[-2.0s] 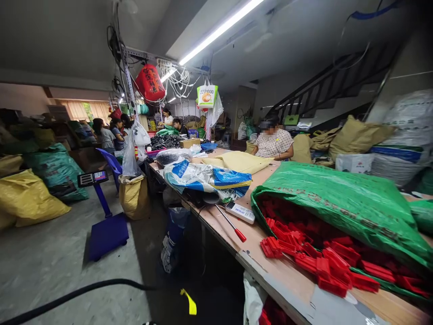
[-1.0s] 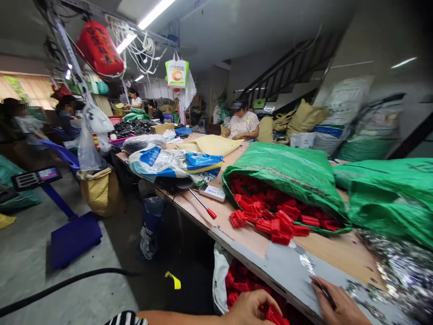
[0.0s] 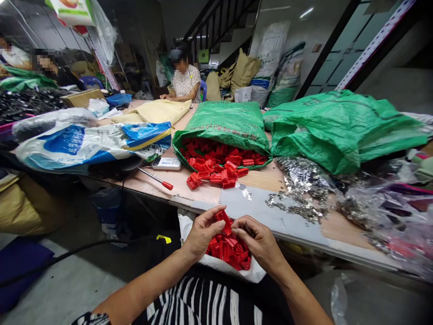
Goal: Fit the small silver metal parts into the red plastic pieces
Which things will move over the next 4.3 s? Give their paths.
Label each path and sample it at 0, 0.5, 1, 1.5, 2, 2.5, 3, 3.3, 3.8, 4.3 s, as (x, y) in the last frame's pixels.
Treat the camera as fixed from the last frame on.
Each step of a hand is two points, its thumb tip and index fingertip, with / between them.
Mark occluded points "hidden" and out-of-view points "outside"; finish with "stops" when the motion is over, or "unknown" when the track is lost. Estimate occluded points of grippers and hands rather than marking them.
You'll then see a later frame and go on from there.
red plastic housing: (223, 220) (227, 223) (228, 221) (223, 217) (225, 206) (226, 208) (227, 207) (223, 208) (228, 215) (227, 222)
small thin screwdriver: (246, 230) hidden hidden hidden (242, 213) (235, 214) (232, 213) (243, 212) (238, 218) hidden
left hand: (225, 223)/(225, 207) (230, 225)/(232, 211) (233, 224)/(234, 211) (229, 223)/(226, 208) (231, 214)/(232, 201) (231, 214)/(234, 202) (230, 214)/(233, 202) (232, 211)/(226, 203) (226, 209)/(223, 211) (234, 228)/(225, 211)
right hand: (234, 227)/(233, 232) (237, 234)/(236, 239) (237, 233)/(236, 238) (240, 226)/(238, 218) (243, 216)/(237, 211) (239, 214)/(233, 215) (236, 215)/(230, 215) (244, 213)/(239, 212) (238, 222)/(229, 208) (290, 215)/(287, 212)

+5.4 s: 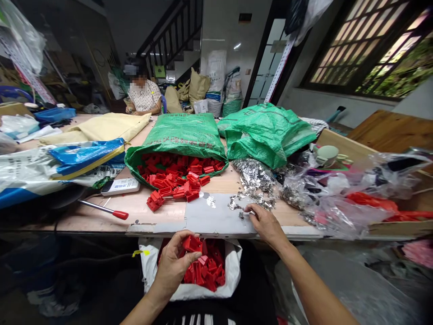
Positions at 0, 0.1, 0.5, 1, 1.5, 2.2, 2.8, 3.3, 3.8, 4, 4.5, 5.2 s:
small thin screwdriver: hidden hidden hidden hidden hidden hidden (217, 225) (217, 232) (216, 233) (215, 233) (214, 235) (212, 243)
small silver metal part: hidden hidden hidden hidden hidden (245, 204) (203, 227) (203, 232) (200, 236) (199, 237) hidden hidden
left hand: (201, 251)/(195, 236) (202, 252)/(195, 237) (201, 252)/(195, 238) (202, 252)/(196, 239) (203, 253)/(196, 239) (200, 245)/(192, 232) (202, 243)/(196, 227) (203, 243)/(197, 227) (202, 245)/(198, 230) (201, 245)/(198, 230) (201, 247)/(198, 231) (204, 252)/(199, 236)
right hand: (252, 215)/(245, 212) (252, 214)/(246, 212) (245, 214)/(243, 214) (247, 212)/(244, 211) (247, 209)/(245, 209) (245, 203)/(244, 203) (204, 228)/(206, 230) (206, 232)/(206, 234) (206, 238)/(201, 240) (204, 238)/(200, 242) (202, 237)/(208, 238) (202, 244)/(205, 239)

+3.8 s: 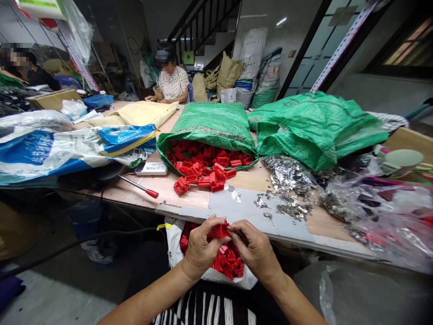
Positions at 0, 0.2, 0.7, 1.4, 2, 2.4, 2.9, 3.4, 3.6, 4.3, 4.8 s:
red plastic housing: (219, 231) (219, 231) (219, 232) (220, 236) (212, 219) (215, 222) (219, 226) (219, 228) (216, 227) hidden hidden
red plastic housing: hidden hidden hidden hidden hidden hidden hidden hidden hidden (217, 186) (213, 212)
small thin screwdriver: (244, 228) (243, 229) (242, 230) (239, 237) (232, 220) (228, 223) (228, 222) (229, 222) (226, 223) hidden hidden
left hand: (228, 237)/(225, 222) (226, 237)/(225, 222) (227, 238)/(225, 223) (230, 244)/(226, 228) (210, 215)/(207, 211) (210, 215)/(213, 216) (214, 218)/(216, 219) (213, 218)/(216, 221) (213, 221)/(211, 224) (207, 218)/(204, 220) (217, 223)/(207, 209)
right hand: (232, 231)/(228, 232) (230, 231)/(226, 233) (230, 229)/(234, 231) (230, 236)/(230, 232) (233, 221)/(226, 219) (227, 226)/(219, 209) (228, 222)/(218, 221) (227, 221)/(221, 225) (228, 219)/(220, 223) (225, 196)/(219, 188) (225, 226)/(214, 220)

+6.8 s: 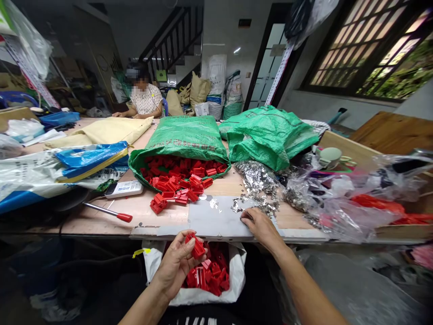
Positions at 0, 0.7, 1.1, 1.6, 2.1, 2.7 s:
red plastic housing: (196, 246) (212, 231) (212, 232) (210, 232) (213, 230) hidden
small silver metal part: (241, 218) (218, 216) stops
left hand: (195, 239)/(193, 233) (220, 219)/(218, 220) (219, 218)/(216, 224) (219, 219)/(216, 223) (218, 215)/(215, 219) (215, 220)/(216, 222)
right hand: (244, 219)/(242, 220) (220, 214)/(223, 218) (218, 217)/(222, 220) stops

